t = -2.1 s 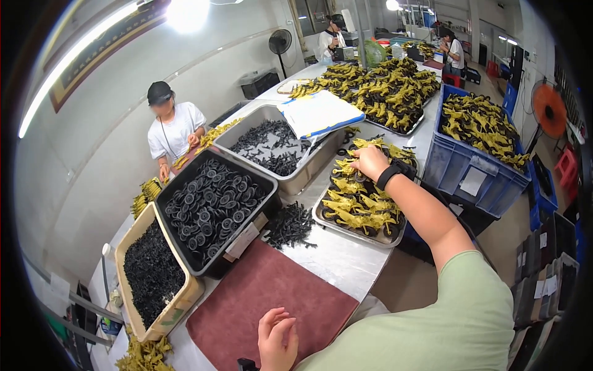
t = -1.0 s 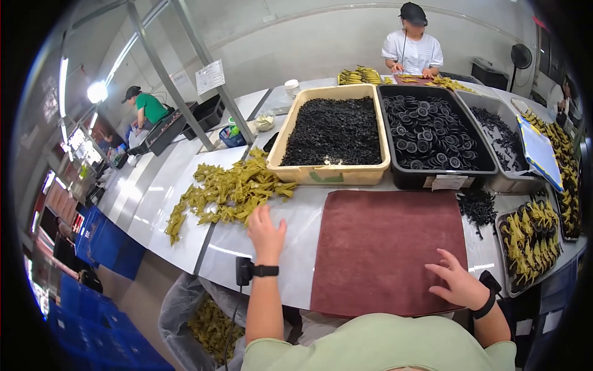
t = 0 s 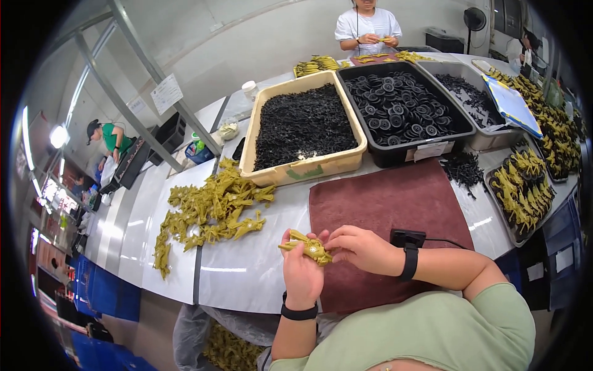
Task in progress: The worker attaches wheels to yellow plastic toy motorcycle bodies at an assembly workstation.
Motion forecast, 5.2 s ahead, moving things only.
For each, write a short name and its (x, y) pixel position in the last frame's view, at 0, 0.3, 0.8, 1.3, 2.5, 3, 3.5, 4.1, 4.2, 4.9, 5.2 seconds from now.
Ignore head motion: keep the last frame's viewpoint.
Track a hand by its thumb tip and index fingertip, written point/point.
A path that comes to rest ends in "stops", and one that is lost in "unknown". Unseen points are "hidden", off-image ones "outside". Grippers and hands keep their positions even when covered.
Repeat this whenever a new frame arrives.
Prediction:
yellow motorcycle body half: (309, 248) (313, 245) (316, 245) (323, 223) (332, 205) stops
yellow motorcycle body half: hidden hidden hidden hidden (329, 238) (341, 239) (383, 192) stops
yellow motorcycle body half: hidden hidden hidden hidden hidden hidden hidden (263, 196) (263, 196) (357, 238) (371, 243)
yellow motorcycle body half: hidden hidden hidden (254, 235) (286, 261) stops
left hand: (298, 243)/(287, 227) (323, 254)/(297, 226) (331, 249)/(306, 227) (259, 235)/(260, 225) (340, 254)/(326, 226) (359, 252)/(335, 227) (306, 256)/(290, 239) (263, 201)/(264, 195) (261, 200)/(262, 195) (364, 256)/(351, 222) (376, 256)/(364, 225)
right hand: (335, 257)/(324, 242) (333, 259)/(329, 257) (327, 248)/(320, 250) (331, 228)/(330, 234) (334, 239)/(332, 247) (351, 240)/(349, 250) (395, 191)/(399, 194) (384, 207)/(383, 194) (383, 209)/(381, 198) (354, 243)/(351, 249) (371, 248)/(367, 254)

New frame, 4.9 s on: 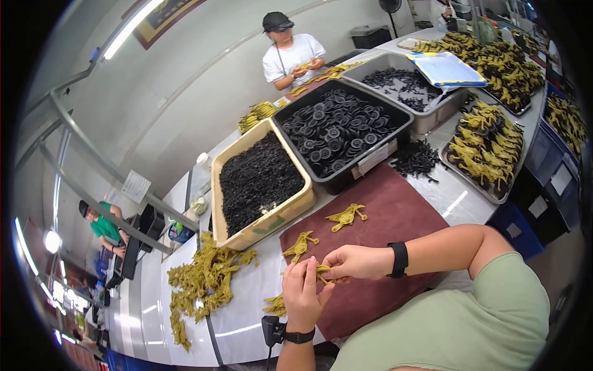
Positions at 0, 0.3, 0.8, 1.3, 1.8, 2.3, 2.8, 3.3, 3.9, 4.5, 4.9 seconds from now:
yellow motorcycle body half: (321, 272) (333, 272) (378, 182) (382, 190) stops
left hand: (337, 283)/(311, 260) (346, 280)/(325, 257) (278, 293)/(265, 280) (298, 298)/(281, 285) (275, 282)/(259, 270) (256, 260)/(254, 259) (251, 257)/(251, 257) (259, 249)/(259, 248) (233, 266)/(231, 255) (194, 272)/(191, 268) (199, 274)/(193, 267)
right hand: (323, 275)/(324, 280) (337, 276)/(338, 281) (389, 177)/(390, 182) (397, 188)/(398, 184) (400, 191)/(405, 186) (383, 239)/(386, 230) (379, 243)/(383, 233) (383, 244)/(388, 234) (380, 250)/(385, 241) stops

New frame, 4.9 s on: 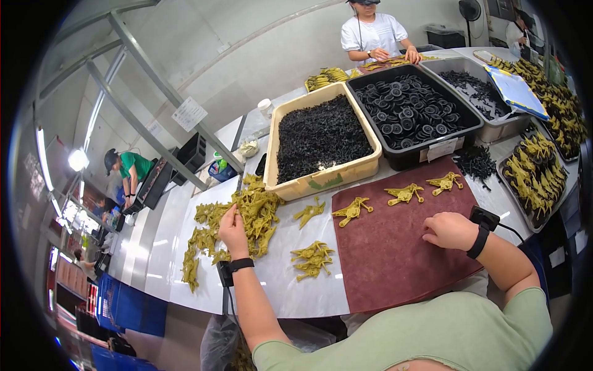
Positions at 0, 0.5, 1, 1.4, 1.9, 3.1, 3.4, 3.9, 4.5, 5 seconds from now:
yellow motorcycle body half: hidden hidden hidden hidden hidden (290, 234) (345, 271) (354, 284) (356, 257) (361, 247)
yellow motorcycle body half: (236, 206) (304, 197) (305, 209) stops
left hand: (235, 214)/(232, 205) (300, 206)/(301, 197) (266, 220)/(263, 212) (245, 221)/(242, 218) (270, 229)/(272, 223) (271, 219)/(274, 208) (355, 241)/(339, 210) (371, 273)/(356, 238) (322, 263)/(314, 248) (306, 257)/(298, 244)
right hand: (426, 239)/(431, 231) (429, 241)/(432, 233) (430, 246)/(432, 238) (430, 248)/(431, 239) (429, 247)/(430, 238) (392, 244)/(389, 239) (356, 244)/(359, 260) (359, 275)/(361, 281) (367, 257)/(364, 264) (372, 248)/(382, 256)

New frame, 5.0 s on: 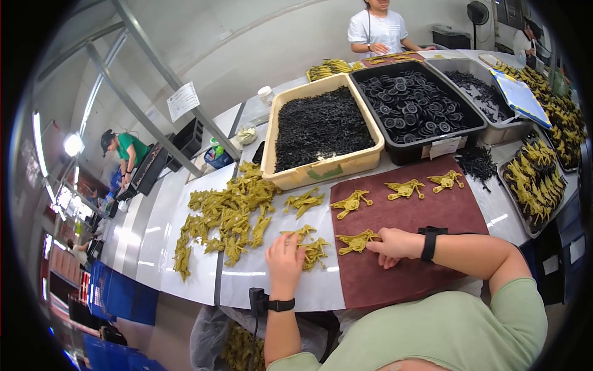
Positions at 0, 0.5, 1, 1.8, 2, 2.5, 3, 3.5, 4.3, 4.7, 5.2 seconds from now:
yellow motorcycle body half: (260, 227) (258, 227) (335, 241) (379, 245) (385, 247) (397, 223) (408, 222) stops
yellow motorcycle body half: hidden hidden hidden hidden hidden hidden hidden hidden (278, 250) (391, 222) (411, 241)
left hand: (300, 250)/(293, 236) (254, 234)/(252, 224) (321, 244)/(321, 224) (382, 253)/(378, 224) (386, 258)/(382, 231) (292, 234)/(285, 220) (319, 244)/(311, 232) (249, 248)/(231, 243) (279, 244)/(271, 238) (365, 262)/(362, 246) (394, 257)/(388, 232)
right hand: (368, 243)/(379, 251) (378, 252)/(381, 239) (361, 231)/(351, 241) (376, 252)/(372, 256) (378, 254)/(376, 258) (408, 231)/(405, 235) (421, 230)/(429, 224) (424, 235)/(430, 222) (391, 246)/(387, 241) (377, 248)/(376, 254) (382, 252)/(378, 256)

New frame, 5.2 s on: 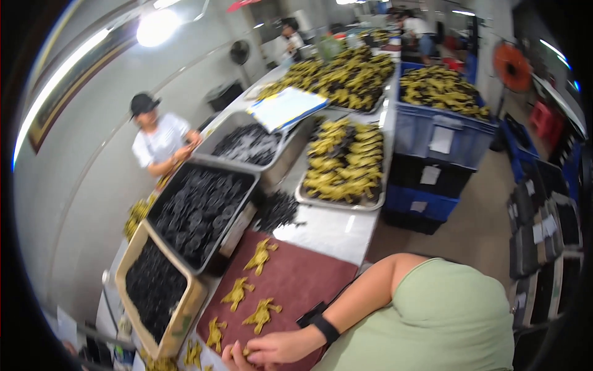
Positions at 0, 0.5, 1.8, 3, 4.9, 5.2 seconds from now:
yellow motorcycle body half: (246, 352) (247, 350) (292, 266) (286, 273) stops
left hand: (264, 356)/(241, 346) outside/(211, 363) outside outside outside (187, 364)/(179, 355)
right hand: (252, 360)/(257, 361) (262, 351)/(261, 348) (294, 253)/(287, 245) outside (287, 362)/(269, 356) (289, 362)/(278, 358)

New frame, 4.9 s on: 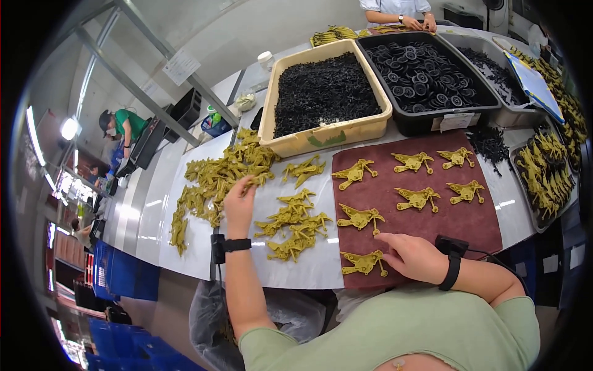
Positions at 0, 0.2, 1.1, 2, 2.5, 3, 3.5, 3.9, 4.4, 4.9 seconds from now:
yellow motorcycle body half: hidden hidden (245, 206) (407, 261) (421, 231) (420, 244) (411, 241) stops
yellow motorcycle body half: hidden hidden hidden hidden hidden hidden (214, 223) (300, 234) (423, 256) (467, 218)
left hand: (249, 185)/(245, 175) (284, 175)/(287, 163) (249, 215)/(250, 214) (417, 287)/(406, 244) (313, 238)/(297, 226) (290, 225)/(274, 213) (221, 229)/(219, 224) (303, 244)/(293, 235) (438, 286)/(435, 250) (312, 233)/(299, 213)
right hand: (387, 257)/(381, 238) (388, 260)/(383, 246) (391, 254)/(388, 244) (418, 270)/(410, 279) (437, 236)/(435, 248) (434, 251)/(434, 232) (440, 240)/(442, 213) (413, 257)/(407, 246) (434, 268)/(427, 268) (487, 222)/(477, 234)

